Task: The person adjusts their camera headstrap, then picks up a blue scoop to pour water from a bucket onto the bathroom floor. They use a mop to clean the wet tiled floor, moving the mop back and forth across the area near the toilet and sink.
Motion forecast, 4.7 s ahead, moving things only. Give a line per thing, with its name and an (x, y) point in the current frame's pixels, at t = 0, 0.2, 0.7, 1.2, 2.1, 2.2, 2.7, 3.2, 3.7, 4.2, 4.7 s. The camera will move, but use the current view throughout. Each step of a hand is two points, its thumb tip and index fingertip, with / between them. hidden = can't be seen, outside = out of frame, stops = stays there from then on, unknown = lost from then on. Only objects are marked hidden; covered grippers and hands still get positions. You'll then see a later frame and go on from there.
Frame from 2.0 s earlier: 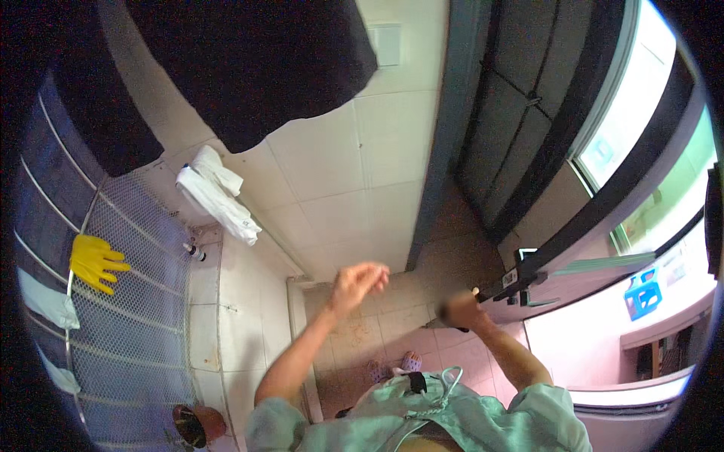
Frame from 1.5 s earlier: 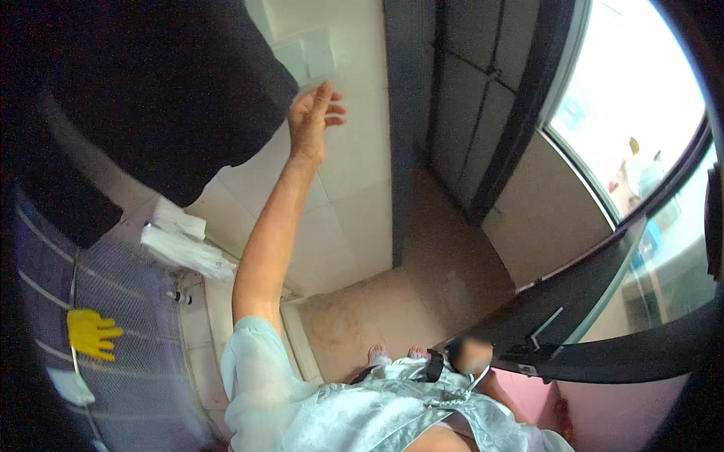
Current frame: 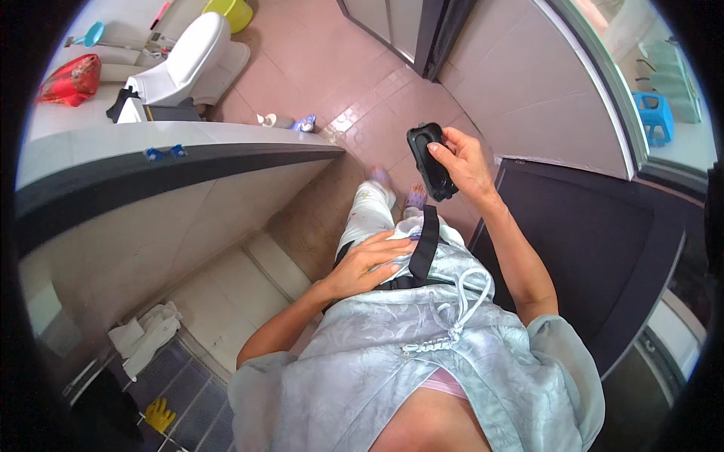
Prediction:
black handheld device: (431, 162) (421, 132) (376, 81) (330, 72) (325, 94) (324, 97) (322, 108) (318, 96) (317, 89) (317, 82) (307, 80)
left hand: (396, 270)/(408, 256) (381, 261)/(398, 249) (334, 80)/(349, 79) (327, 58)/(339, 60) (315, 120)/(332, 105) (317, 119)/(335, 106) (326, 89)/(343, 88) (321, 91)/(332, 65) (372, 87)/(367, 95) (363, 65)/(358, 65) (362, 68)/(354, 63)
right hand: (432, 148)/(430, 147) (417, 117)/(415, 115) (372, 70)/(368, 69) (408, 63)/(415, 67) (393, 69)/(392, 75) (398, 74)/(395, 80) (402, 82)/(397, 86) (404, 76)/(403, 74) (385, 62)/(384, 54) (391, 59)/(391, 53) (390, 57)/(394, 42)

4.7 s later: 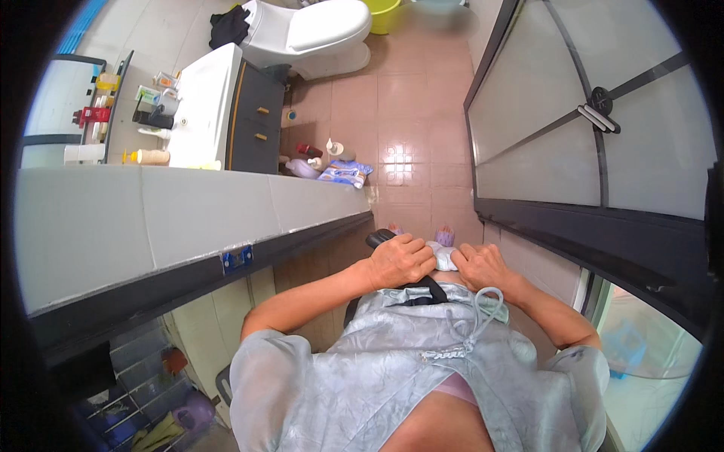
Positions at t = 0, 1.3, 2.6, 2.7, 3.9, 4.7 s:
black handheld device: (382, 240) hidden (313, 25) (310, 22) hidden outside
left hand: (423, 268)/(421, 262) (370, 184)/(372, 180) (344, 15)/(343, 14) (341, 13)/(340, 12) outside outside
right hand: (447, 275)/(462, 260) (431, 175)/(427, 170) (368, 7)/(370, 2) (364, 4)/outside outside outside

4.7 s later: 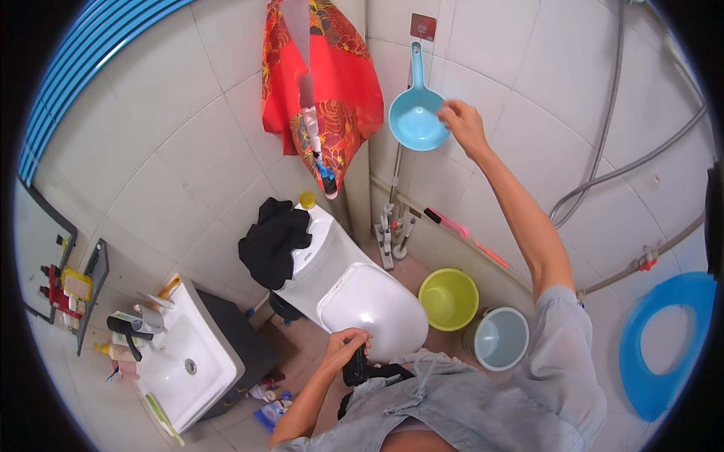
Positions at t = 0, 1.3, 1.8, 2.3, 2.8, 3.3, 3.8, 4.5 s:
black handheld device: (355, 363) (386, 287) (385, 273) (381, 195) (393, 146) (381, 137) (385, 143) (386, 143)
light blue plastic scoop: (420, 116) (447, 165) (451, 185) (464, 199) (483, 227) (481, 227) (483, 230) (477, 206)
flat mop with metal pole: (397, 172) (397, 172) (397, 172) (397, 172) (382, 147) (374, 144) (376, 155) (377, 154)
left hand: (365, 334)/(371, 338) (387, 247)/(396, 254) (387, 230)/(395, 235) (391, 152)/(390, 151) (404, 111)/(390, 107) (398, 104)/(390, 111) (402, 110)/(397, 118) (406, 109)/(398, 117)
right hand: (443, 109)/(441, 110) (442, 113)/(451, 125) (443, 130)/(449, 141) (459, 145)/(466, 157) (484, 179)/(490, 190) (481, 180)/(486, 190) (481, 181)/(486, 192) (472, 153)/(477, 162)

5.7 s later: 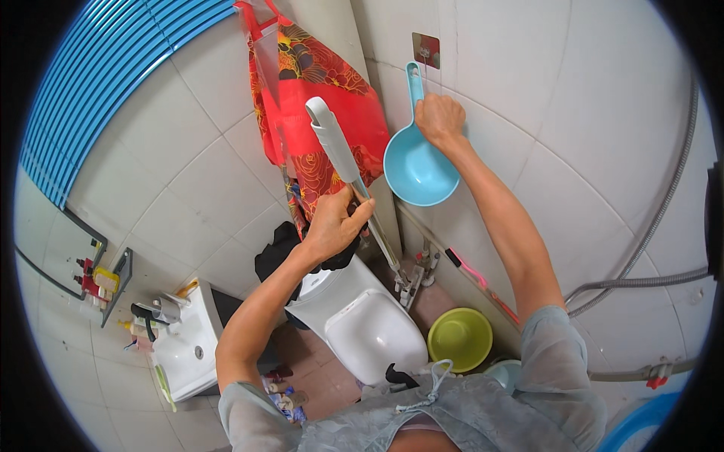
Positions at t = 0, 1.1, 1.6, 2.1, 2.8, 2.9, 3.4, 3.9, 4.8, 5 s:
black handheld device: (343, 249) (366, 269) (356, 412) outside outside outside outside outside outside outside
flat mop with metal pole: (369, 215) (409, 216) (413, 301) (261, 413) (241, 381) (265, 387) (299, 418) (297, 429) (320, 426) (325, 426)
left hand: (370, 201)/(365, 205) (396, 201)/(392, 201) (363, 374)/(370, 376) (316, 447)/(324, 448) (282, 447)/(290, 446) (285, 447)/(293, 446) (275, 437)/(299, 443) (286, 439)/(299, 447) (308, 435)/(321, 440) (314, 433)/(326, 440)
right hand: (424, 106)/(427, 112) (388, 212)/(401, 227) (427, 171)/(459, 225) (160, 388)/(192, 410) (233, 393)/(237, 391) (260, 406)/(262, 402) (296, 425)/(295, 423) (333, 428)/(327, 420) (576, 393)/(569, 395) (575, 390)/(569, 393)

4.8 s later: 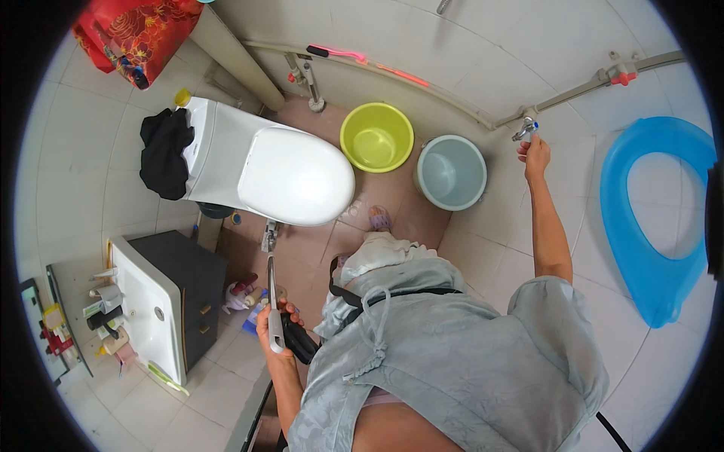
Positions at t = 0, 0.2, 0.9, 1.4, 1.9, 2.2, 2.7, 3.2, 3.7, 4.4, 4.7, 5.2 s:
black handheld device: (297, 338) (304, 334) (323, 327) (326, 332) (317, 335) (312, 338) (302, 330) (292, 314) (289, 303) (290, 307) (287, 311) (274, 319)
light blue plastic scoop: outside outside outside outside outside outside outside outside outside outside outside (241, 109)
flat mop with metal pole: (271, 287) (277, 284) (291, 279) (293, 286) (279, 294) (271, 298) (262, 292) (253, 273) (251, 264) (255, 271) (252, 271) (251, 276)
left hand: (265, 305)/(282, 303) (270, 300)/(288, 300) (296, 296)/(305, 300) (301, 301)/(308, 305) (288, 307)/(296, 310) (281, 310)/(290, 313) (271, 303)/(282, 307) (259, 295)/(274, 292) (254, 285)/(271, 280) (257, 287)/(273, 285) (256, 291)/(271, 289) (248, 290)/(262, 289)
right hand: (533, 136)/(526, 141) (530, 133)/(525, 141) (534, 137)/(531, 145) (537, 137)/(532, 137) (543, 135)/(546, 126) (498, 106)/(497, 97) outside outside outside outside outside (298, 97)/(296, 88)

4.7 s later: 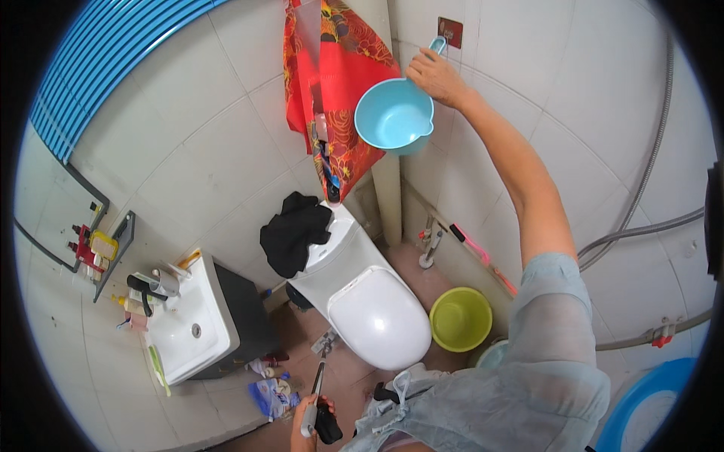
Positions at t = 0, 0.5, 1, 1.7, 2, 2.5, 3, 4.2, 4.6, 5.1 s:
black handheld device: (327, 423) (316, 424) (321, 446) outside outside outside outside outside outside outside
light blue plastic scoop: (395, 114) (387, 265) (507, 390) (523, 372) (527, 369) (504, 365) (376, 351) (291, 300) (290, 285) (255, 289)
flat mop with metal pole: (318, 381) (318, 386) (334, 408) (354, 414) (356, 415) (325, 417) (302, 436) (300, 421) (294, 415) (296, 413)
left hand: (311, 396)/(324, 401) (309, 394)/(320, 399) (326, 417)/(332, 422) (345, 430)/(347, 432) (349, 432)/(351, 433) (319, 432)/(323, 434) outside (314, 443)/(318, 443) (309, 432)/(313, 433) (307, 430)/(312, 433)
right hand: (414, 78)/(413, 77) (437, 290)/(439, 281) (492, 409)/(494, 409) (508, 392)/(510, 392) (512, 392)/(515, 393) (491, 395)/(495, 391) (390, 387)/(391, 378) (323, 325)/(316, 318) (312, 317)/(313, 315) (272, 333)/(274, 330)

